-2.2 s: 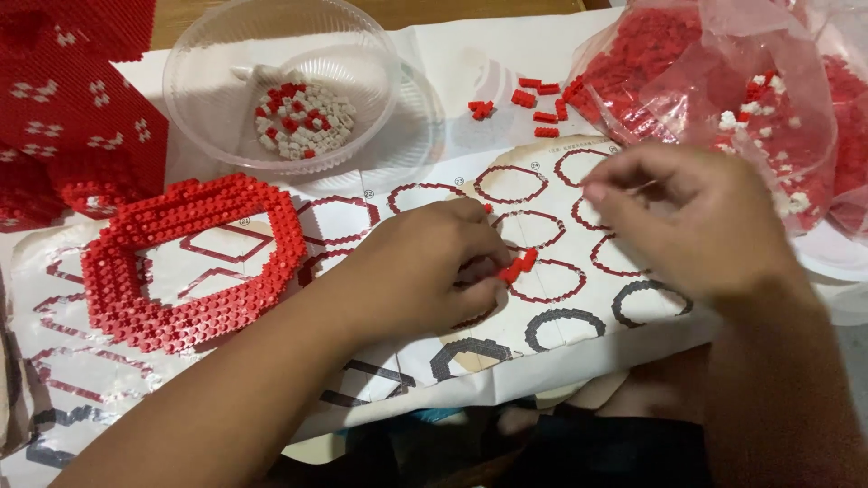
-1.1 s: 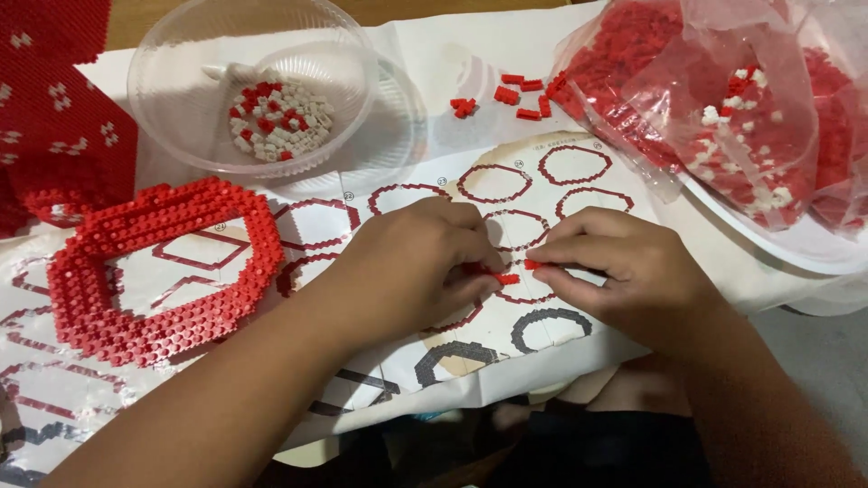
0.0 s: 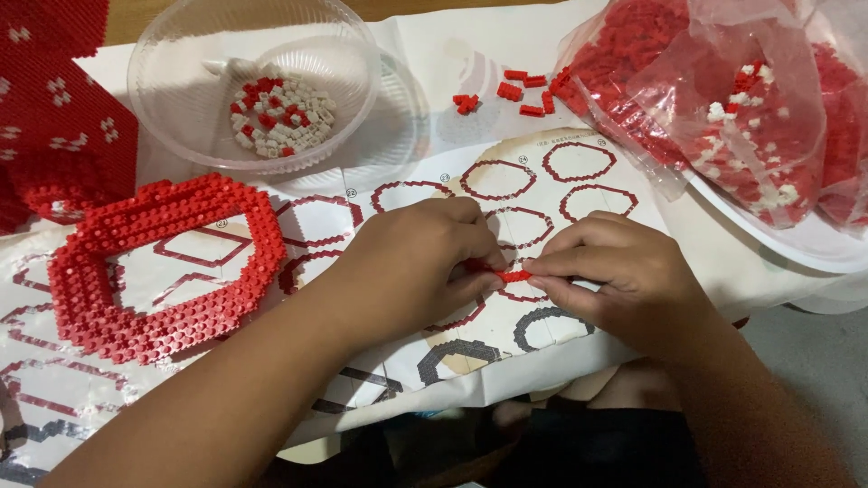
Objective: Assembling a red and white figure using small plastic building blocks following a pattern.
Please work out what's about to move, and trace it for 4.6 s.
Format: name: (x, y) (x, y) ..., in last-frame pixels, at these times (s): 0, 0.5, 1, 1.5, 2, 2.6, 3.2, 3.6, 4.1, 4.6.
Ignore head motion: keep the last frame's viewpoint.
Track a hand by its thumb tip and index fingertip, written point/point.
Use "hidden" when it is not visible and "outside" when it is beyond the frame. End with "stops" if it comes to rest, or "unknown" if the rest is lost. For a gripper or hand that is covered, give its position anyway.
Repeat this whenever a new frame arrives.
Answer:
red block strip assembly: (499, 277) (498, 277) (497, 276) (500, 276) (491, 269) (490, 265) (485, 266) stops
long red block: (523, 275) (518, 277) (521, 275) (530, 275) (520, 263) (507, 262) (506, 262) (503, 258) stops
tiny red block: (473, 205) (473, 205) (473, 205) (473, 205) (473, 205) (473, 205) (473, 205) (473, 205) (473, 205) (460, 144)
left hand: (494, 284)/(495, 270) (492, 283)/(495, 271) (493, 283)/(496, 271) (490, 284)/(497, 273) (484, 278)/(484, 270) (485, 277)/(483, 270) (480, 278)/(482, 268) (481, 270)/(480, 267) (485, 280)/(478, 264) (479, 279)/(482, 262)
right hand: (530, 278)/(529, 270) (533, 286)/(529, 280) (531, 279)/(532, 273) (544, 280)/(532, 270) (532, 265)/(530, 260) (516, 263)/(512, 256) (554, 265)/(533, 242) (467, 156)/(464, 155) (483, 209)/(464, 185) (465, 149)/(463, 147)

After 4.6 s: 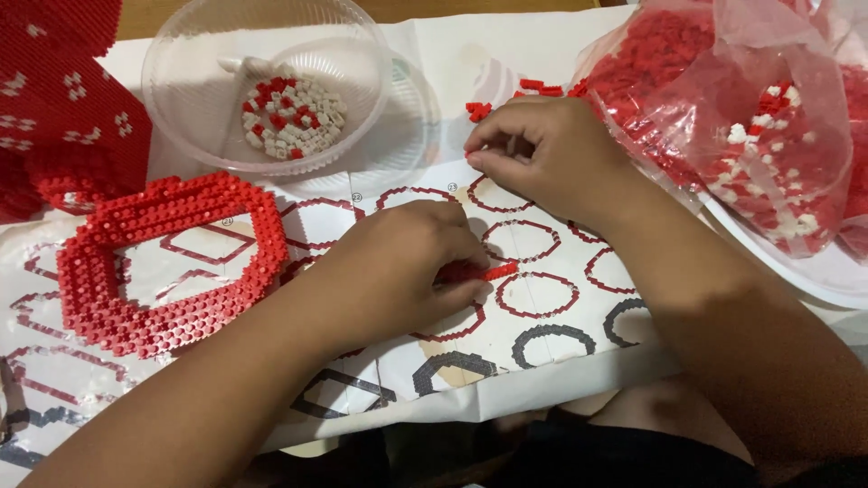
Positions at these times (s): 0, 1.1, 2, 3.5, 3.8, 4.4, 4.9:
red block strip assembly: (486, 274) (470, 276) (470, 276) (470, 276) (470, 276) (490, 266) (482, 255)
long red block: (509, 268) (504, 268) (504, 268) (504, 268) (504, 268) (508, 263) (499, 250)
small red block: (477, 115) (476, 188) (468, 187) (469, 184) (466, 180) (520, 236) (510, 235)
small red block: (486, 108) (485, 184) hidden (475, 179) (475, 181) (498, 162) (498, 162)
left hand: (480, 292)/(484, 275) (479, 208)/(469, 188) (455, 187)/(445, 218) (458, 179)/(469, 216) (466, 191)/(477, 207) (484, 275)/(497, 262) (485, 280)/(483, 252)
right hand: (475, 159)/(472, 156) (479, 207)/(475, 175) (503, 134)/(503, 130) (459, 192)/(480, 177) (466, 188)/(466, 176) (532, 247)/(517, 232) (519, 252)/(508, 224)

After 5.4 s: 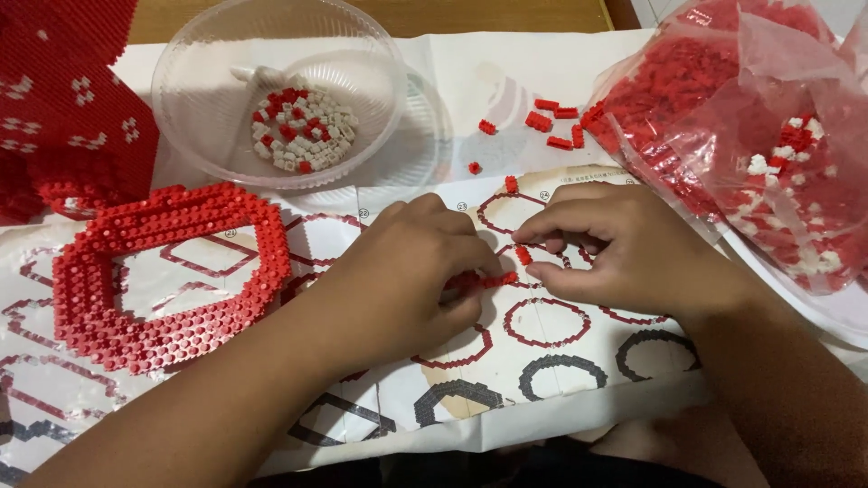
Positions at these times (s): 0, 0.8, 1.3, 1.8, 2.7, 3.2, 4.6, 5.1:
small red block: (523, 255) (522, 269) (521, 269) (521, 268) (519, 270) (515, 273) (514, 277) (510, 283)
small red block: (511, 184) (511, 184) (511, 184) (511, 184) (511, 184) (511, 184) (531, 223) (531, 223)
right hand: (537, 264)/(518, 240) (526, 280)/(516, 264) (526, 276)/(520, 265) (529, 277)/(517, 265) (523, 281)/(518, 269) (525, 276)/(520, 272) (538, 228)/(525, 213) (539, 240)/(525, 210)

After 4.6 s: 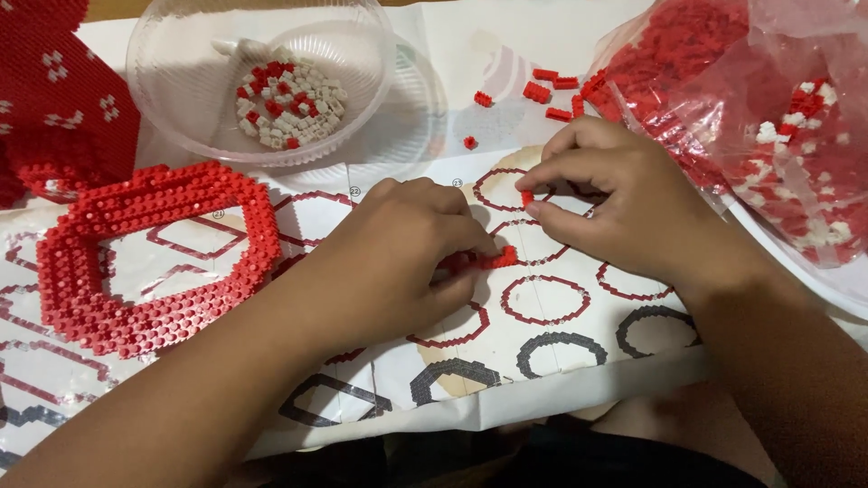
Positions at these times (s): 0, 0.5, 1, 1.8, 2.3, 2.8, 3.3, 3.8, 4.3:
small red block: (528, 198) (527, 198) (521, 236) (515, 242) (515, 243) (513, 244) (510, 241) (508, 247) (506, 248)
left hand: (474, 273)/(491, 264) (476, 274)/(499, 259) (488, 266)/(497, 261) (491, 268)/(498, 261) (495, 265)/(499, 259) (484, 263)/(495, 263) (477, 260)/(482, 269) (485, 261)/(495, 264) (484, 264)/(491, 268)
right hand: (535, 203)/(521, 188) (536, 215)/(522, 184) (529, 240)/(519, 224) (519, 250)/(511, 234) (523, 247)/(512, 235) (532, 246)/(515, 241) (531, 235)/(525, 242) (536, 237)/(532, 251) (537, 242)/(536, 253)

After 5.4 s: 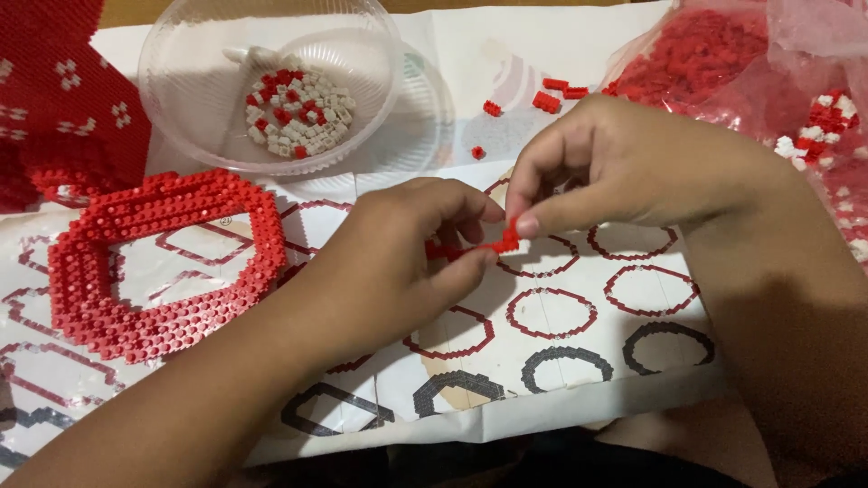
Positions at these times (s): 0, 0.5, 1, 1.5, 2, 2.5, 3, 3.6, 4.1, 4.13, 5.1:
red block strip assembly: (488, 248) (494, 230) (493, 230) (493, 232) (497, 221) (501, 243) (490, 225) (489, 223) (492, 224) (492, 224) (512, 248)
small red block: (513, 225) (502, 202) (497, 203) (496, 213) (499, 193) (507, 228) (495, 209) (495, 207) (497, 209) (497, 209) (522, 222)
left hand: (488, 261)/(496, 231) (487, 240)/(503, 224) (484, 241)/(499, 227) (482, 242)/(496, 228) (485, 235)/(495, 220) (501, 261)/(508, 241) (483, 244)/(487, 235) (481, 239)/(485, 228) (483, 241)/(487, 230) (483, 241)/(487, 229) (499, 273)/(521, 226)
right hand: (520, 234)/(516, 235) (504, 201)/(509, 202) (499, 201)/(509, 204) (495, 206)/(503, 207) (507, 196)/(495, 187) (510, 225)/(508, 218) (523, 245)/(541, 263) (572, 324)/(508, 343) (562, 327)/(510, 339) (562, 326)/(510, 340) (500, 116)/(486, 77)

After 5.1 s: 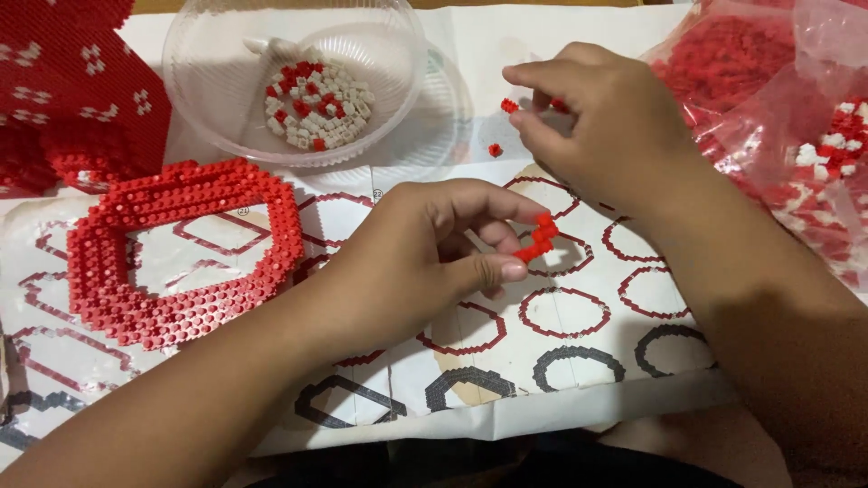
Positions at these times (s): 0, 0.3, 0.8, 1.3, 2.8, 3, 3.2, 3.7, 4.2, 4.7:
red block strip assembly: (534, 247) (517, 213) (504, 210) (509, 212) (509, 225) (506, 224) (504, 222) (513, 223) stops
small red block: (545, 221) (518, 193) (503, 192) hidden hidden hidden hidden hidden hidden hidden
small red block: (509, 106) (513, 128) (521, 163) (518, 184) (511, 204) (507, 203) (505, 203) (520, 197) stops
left hand: (520, 271)/(544, 225) (514, 238)/(513, 211) (502, 232)/(514, 213) (516, 233)/(517, 227) (517, 245)/(525, 234) (516, 241)/(520, 235) (513, 241)/(517, 231) (517, 241)/(523, 234) (519, 244)/(524, 240) (518, 243)/(524, 245)
right hand: (521, 115)/(509, 75) (513, 122)/(511, 119) (521, 175)/(499, 141) (521, 187)/(504, 166) (512, 210)/(501, 196) (509, 209)/(497, 194) (507, 208)/(495, 194) (524, 196)/(513, 176) (526, 204)/(509, 182) (525, 209)/(508, 188)

